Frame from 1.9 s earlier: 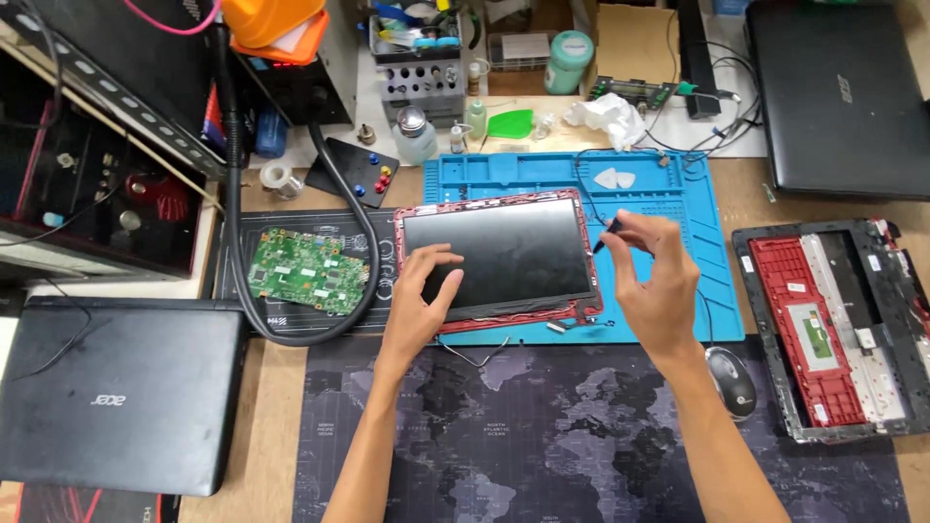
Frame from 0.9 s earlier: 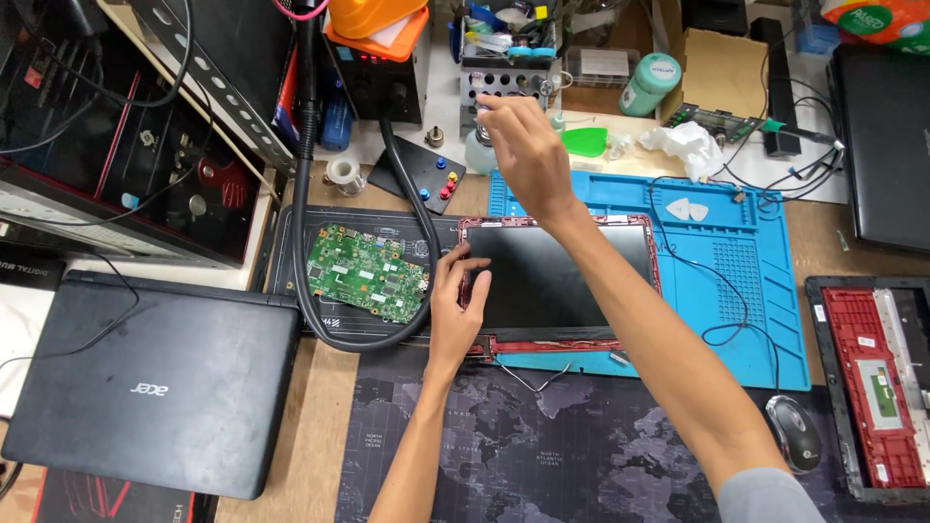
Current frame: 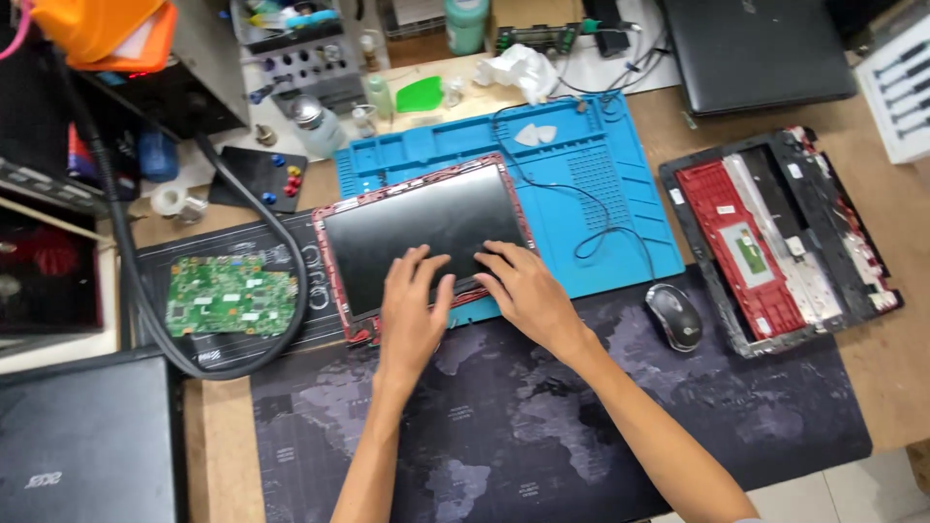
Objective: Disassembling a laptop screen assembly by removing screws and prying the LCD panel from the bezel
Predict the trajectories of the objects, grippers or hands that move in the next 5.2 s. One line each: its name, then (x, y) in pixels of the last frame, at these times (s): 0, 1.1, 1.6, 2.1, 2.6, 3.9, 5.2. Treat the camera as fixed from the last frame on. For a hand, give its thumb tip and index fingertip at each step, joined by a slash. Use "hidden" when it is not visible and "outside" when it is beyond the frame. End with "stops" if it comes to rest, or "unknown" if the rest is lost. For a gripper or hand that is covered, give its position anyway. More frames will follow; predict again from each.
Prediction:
black screen bezel: (777, 240) (779, 206) (519, 251) (455, 230) (424, 193) (427, 241) (428, 242)
left hand: (452, 278)/(448, 258) (491, 276)/(496, 257) (378, 247)/(338, 214) (292, 273)/(306, 265) (318, 286)/(308, 283) (343, 308)/(330, 313) (377, 346)/(371, 332)
right hand: (479, 276)/(476, 260) (669, 216)/(683, 181) (526, 360)/(456, 355) (547, 249)/(610, 184) (534, 206)/(540, 163) (519, 247)/(519, 203) (517, 251)/(522, 209)

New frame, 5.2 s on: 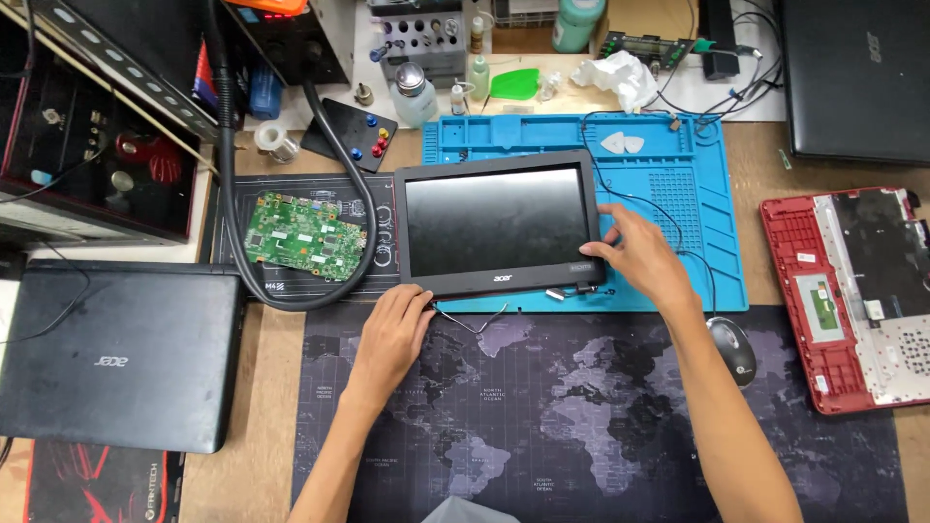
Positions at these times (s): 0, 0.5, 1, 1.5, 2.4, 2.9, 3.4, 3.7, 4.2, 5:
red laptop lid with LCD panel: (496, 225) (493, 215) (507, 228) (506, 216) (508, 205) (514, 208) (515, 209) (515, 207) (522, 210) (526, 214)
black screen bezel: (497, 224) (493, 214) (510, 223) (509, 205) (510, 195) (512, 198) (513, 198) (513, 196) (513, 199) (516, 203)
left hand: (432, 310)/(430, 295) (421, 292)/(418, 275) (411, 268)/(410, 235) (399, 222)/(395, 204) (411, 215)/(403, 192) (411, 217)/(405, 200) (407, 219)/(402, 200) (406, 216)/(396, 188) (411, 220)/(386, 168) (409, 230)/(379, 176)
right hand: (588, 250)/(601, 211) (581, 296)/(581, 258) (613, 261)/(642, 204) (617, 213)/(616, 200) (617, 199)/(622, 185) (624, 199)/(628, 186) (623, 205)/(619, 195) (660, 194)/(729, 169) (419, 206)/(420, 211) (413, 219)/(412, 213)

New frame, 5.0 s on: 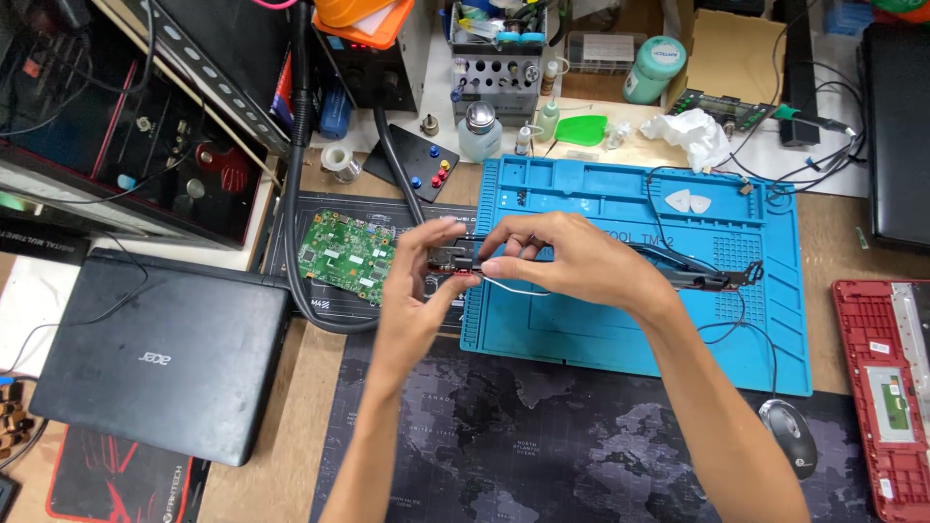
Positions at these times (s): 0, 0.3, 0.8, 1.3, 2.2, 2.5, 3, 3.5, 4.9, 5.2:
red laptop lid with LCD panel: (593, 272) (591, 273) (587, 258) (588, 256) (586, 258) (590, 257) (578, 257) (565, 257) stops
black screen bezel: (593, 266) (591, 267) (587, 254) (588, 251) (586, 254) (590, 251) (580, 249) (566, 250) stops
left hand: (477, 278)/(455, 221) (463, 282)/(452, 258) (466, 248)/(452, 246) (468, 259)/(456, 220) (474, 254)/(470, 245) (468, 253)/(462, 240) (466, 253)/(455, 253) (516, 283)/(500, 270) (611, 260)/(652, 262) (628, 259)/(661, 259)
right hand: (484, 270)/(481, 261) (489, 286)/(482, 263) (488, 271)/(482, 250) (491, 241)/(478, 237) (491, 263)/(491, 264) (498, 260)/(503, 255) (706, 289)/(817, 243) (706, 271)/(716, 272) (705, 265)/(712, 263) (707, 263)/(713, 261)

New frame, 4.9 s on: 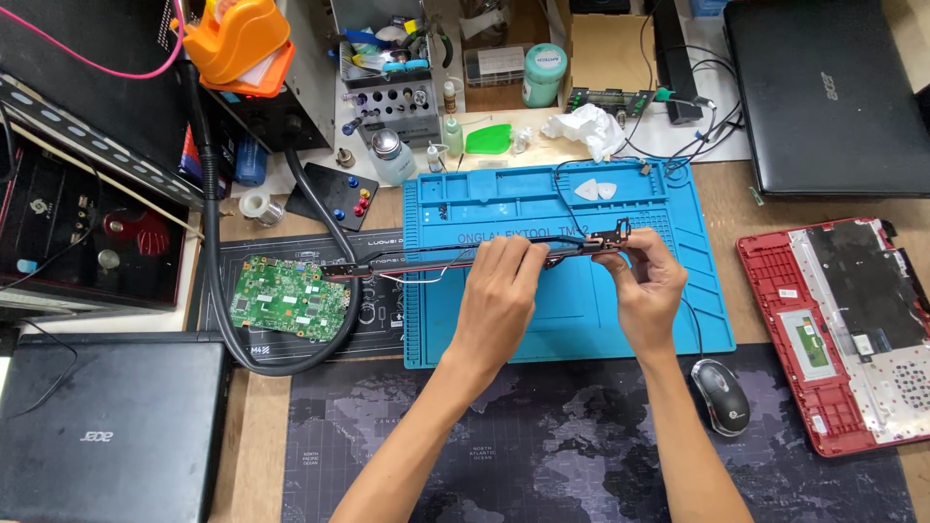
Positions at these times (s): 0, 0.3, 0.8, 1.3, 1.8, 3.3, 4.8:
red laptop lid with LCD panel: (474, 259) (473, 260) (475, 254) (475, 259) (475, 265) (492, 272) (502, 285)
black screen bezel: (474, 253) (473, 254) (475, 249) (475, 254) (474, 259) (492, 275) (502, 294)
left hand: (511, 259)/(544, 255) (523, 255)/(548, 251) (471, 264)/(494, 248) (448, 272)/(483, 250) (408, 284)/(439, 264) (377, 318)/(385, 306) (369, 303)/(379, 290)
right hand: (599, 248)/(605, 246) (602, 247)/(606, 244) (601, 245)/(610, 242) (603, 246)/(611, 246) (603, 249)/(609, 250) (602, 293)/(600, 279) (647, 278)/(629, 268)

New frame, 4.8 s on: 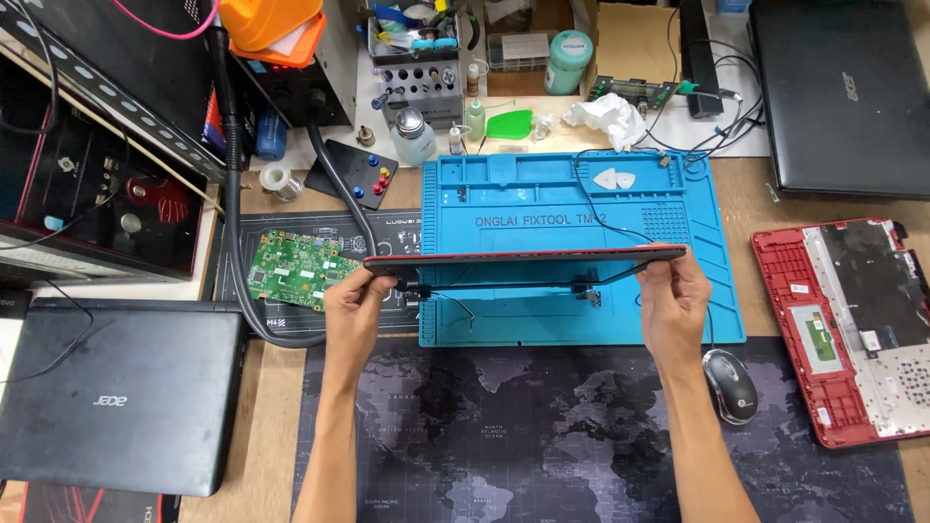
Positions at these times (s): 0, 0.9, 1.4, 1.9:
left hand: (388, 276)/(399, 263) (370, 272)/(402, 264) (472, 276)/(466, 256) (511, 275)/(506, 268)
right hand: (664, 263)/(646, 254) (687, 257)/(650, 257) (591, 265)/(593, 257) (535, 269)/(533, 272)

